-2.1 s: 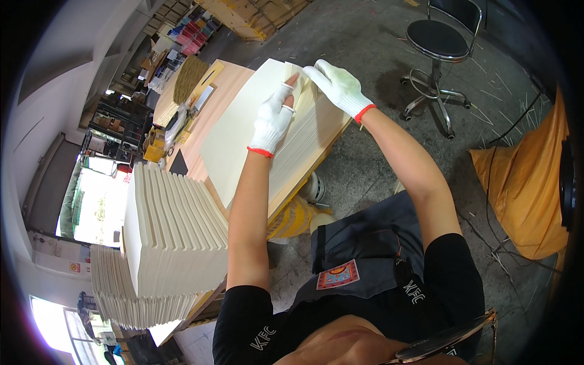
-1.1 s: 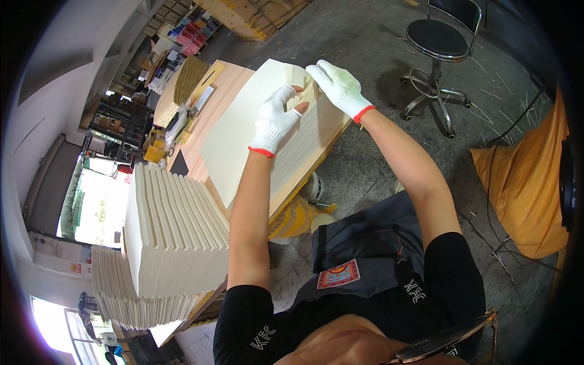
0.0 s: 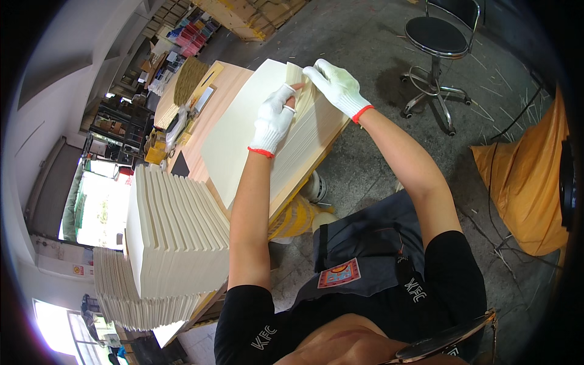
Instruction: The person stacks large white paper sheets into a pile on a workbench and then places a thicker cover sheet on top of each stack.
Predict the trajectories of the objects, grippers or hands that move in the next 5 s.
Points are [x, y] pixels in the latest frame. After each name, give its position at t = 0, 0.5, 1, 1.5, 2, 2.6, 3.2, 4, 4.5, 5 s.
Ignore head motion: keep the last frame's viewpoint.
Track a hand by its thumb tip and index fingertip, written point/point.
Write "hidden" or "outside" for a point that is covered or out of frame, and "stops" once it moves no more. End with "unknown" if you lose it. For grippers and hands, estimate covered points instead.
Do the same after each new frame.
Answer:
batch of large white paper sheets: [243, 126] [243, 126] [242, 126] [242, 127] [242, 126] [242, 126] [241, 127] [242, 126] [244, 129] [211, 120]
left hand: [296, 98]/[299, 88] [294, 99]/[298, 89] [299, 103]/[299, 87] [293, 101]/[299, 91] [304, 107]/[299, 90] [303, 105]/[299, 90] [301, 106]/[301, 88] [302, 105]/[298, 92] [296, 109]/[285, 71] [203, 103]/[200, 102]
right hand: [305, 71]/[316, 75] [306, 71]/[316, 76] [307, 70]/[319, 76] [306, 77]/[318, 78] [309, 72]/[316, 72] [310, 72]/[317, 73] [310, 75]/[323, 79] [308, 72]/[314, 79] [310, 127]/[300, 97] [314, 125]/[300, 97]

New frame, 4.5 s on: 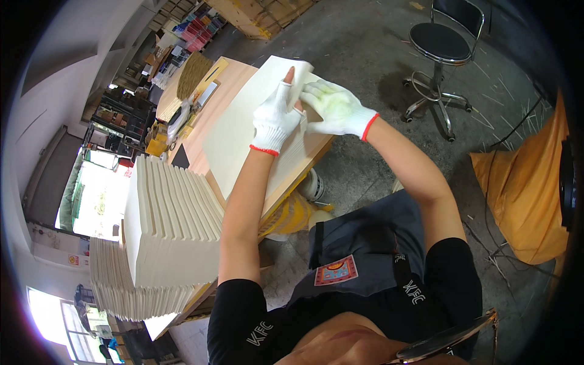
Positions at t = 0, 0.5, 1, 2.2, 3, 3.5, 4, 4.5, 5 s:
batch of large white paper sheets: [246, 123] [217, 110] [151, 154] [144, 154] [142, 160] [147, 161] [140, 126] [94, 195] [134, 224]
left hand: [298, 106]/[289, 69] [208, 95]/[205, 94] [135, 163]/[131, 160] [136, 164]/[128, 160] [135, 173]/[130, 167] [129, 172]/[124, 167] [117, 137]/[89, 144] [75, 259]/[71, 249] [136, 268]/[132, 262]
right hand: [311, 124]/[303, 95] [315, 122]/[302, 94] [234, 201]/[226, 170] [168, 167]/[172, 120] [168, 168]/[169, 156] [237, 210]/[219, 170] [199, 152]/[180, 131] [87, 169]/[84, 151] [134, 209]/[145, 185]

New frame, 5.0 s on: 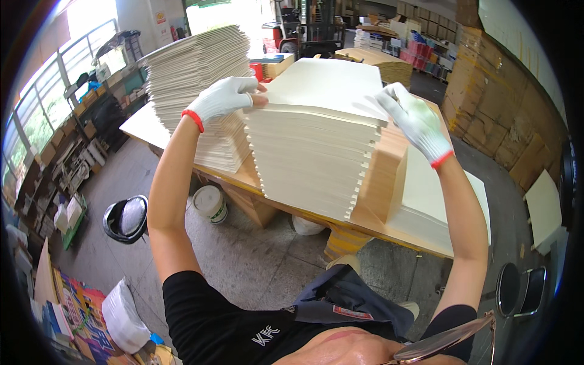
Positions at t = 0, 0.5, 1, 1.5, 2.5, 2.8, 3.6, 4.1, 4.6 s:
batch of large white paper sheets: [433, 193] [433, 193] [433, 193] [433, 193] [433, 193] [433, 193] [437, 182] stops
left hand: [266, 103]/[261, 92] [253, 114]/[254, 96] [251, 116]/[254, 97] [250, 116]/[254, 97] [363, 191]/[381, 183] [459, 218]/[466, 217] [471, 226]/[475, 217] stops
right hand: [375, 100]/[383, 102] [367, 125]/[361, 108] [371, 126]/[362, 111] [368, 128]/[362, 111] [462, 222]/[471, 211] [482, 229]/[485, 237] [494, 222]/[484, 228] stops

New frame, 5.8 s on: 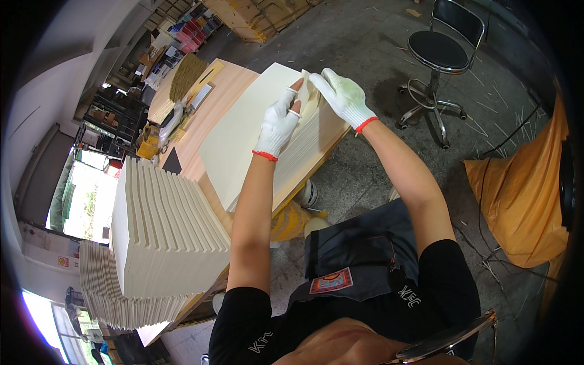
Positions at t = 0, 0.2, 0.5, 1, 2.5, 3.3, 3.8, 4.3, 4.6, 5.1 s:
left hand: [304, 104]/[302, 90] [310, 110]/[307, 99] stops
right hand: [314, 78]/[324, 84] [314, 78]/[326, 84] [315, 77]/[325, 83] [315, 77]/[326, 84] [315, 77]/[325, 84] [315, 78]/[325, 84] [324, 92]/[334, 86] [318, 76]/[327, 85] stops

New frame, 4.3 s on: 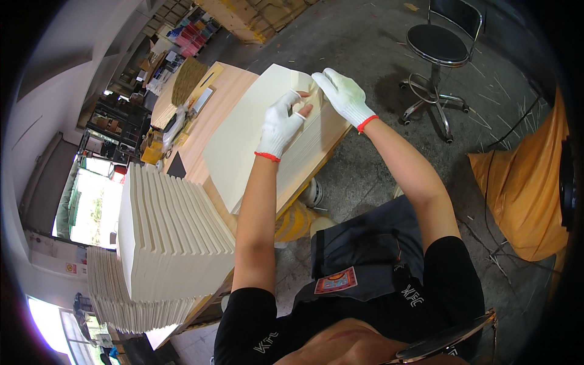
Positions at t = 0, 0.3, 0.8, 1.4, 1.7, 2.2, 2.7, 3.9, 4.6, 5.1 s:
batch of large white paper sheets: [248, 130] [248, 130] [248, 130] [248, 131] [248, 130] [248, 131] [248, 130] [248, 131] [244, 136] [146, 165]
left hand: [307, 106]/[306, 95] [306, 107]/[307, 95] [310, 110]/[307, 98] [309, 109]/[305, 96] [303, 103]/[305, 93] [303, 103]/[305, 92] [309, 111]/[307, 99] [309, 111]/[307, 99] [288, 120]/[279, 97] [136, 169]/[129, 163]
right hand: [316, 75]/[326, 84] [315, 76]/[325, 85] [316, 77]/[326, 85] [313, 77]/[325, 86] [314, 76]/[326, 86] [313, 77]/[324, 87] [314, 77]/[325, 87] [315, 79]/[323, 87] [323, 113]/[309, 99] [262, 157]/[256, 135]

